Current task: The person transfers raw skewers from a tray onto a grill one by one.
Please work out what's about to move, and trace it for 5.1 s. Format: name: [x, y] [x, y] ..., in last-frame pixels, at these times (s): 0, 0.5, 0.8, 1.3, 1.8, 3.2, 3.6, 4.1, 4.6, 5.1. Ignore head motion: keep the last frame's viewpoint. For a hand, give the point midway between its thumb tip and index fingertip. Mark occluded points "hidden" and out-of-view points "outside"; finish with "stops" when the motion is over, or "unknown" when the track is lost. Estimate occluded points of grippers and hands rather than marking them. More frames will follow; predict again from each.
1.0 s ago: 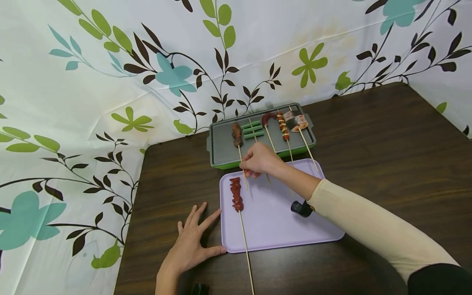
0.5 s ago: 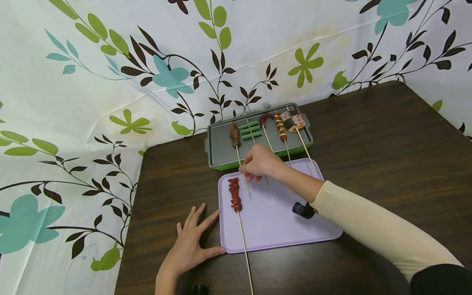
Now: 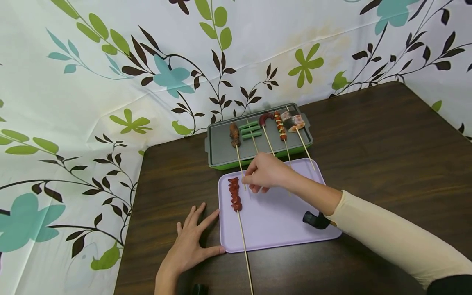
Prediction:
red meat skewer: [238, 208] [238, 208] [238, 208] [238, 208] [239, 208] [229, 197] [226, 174] [225, 155] [223, 151] [224, 148]
right hand: [242, 184] [246, 229] [246, 245] [242, 244] [245, 245] [238, 235] [230, 209] [225, 182] [223, 173] [223, 170]

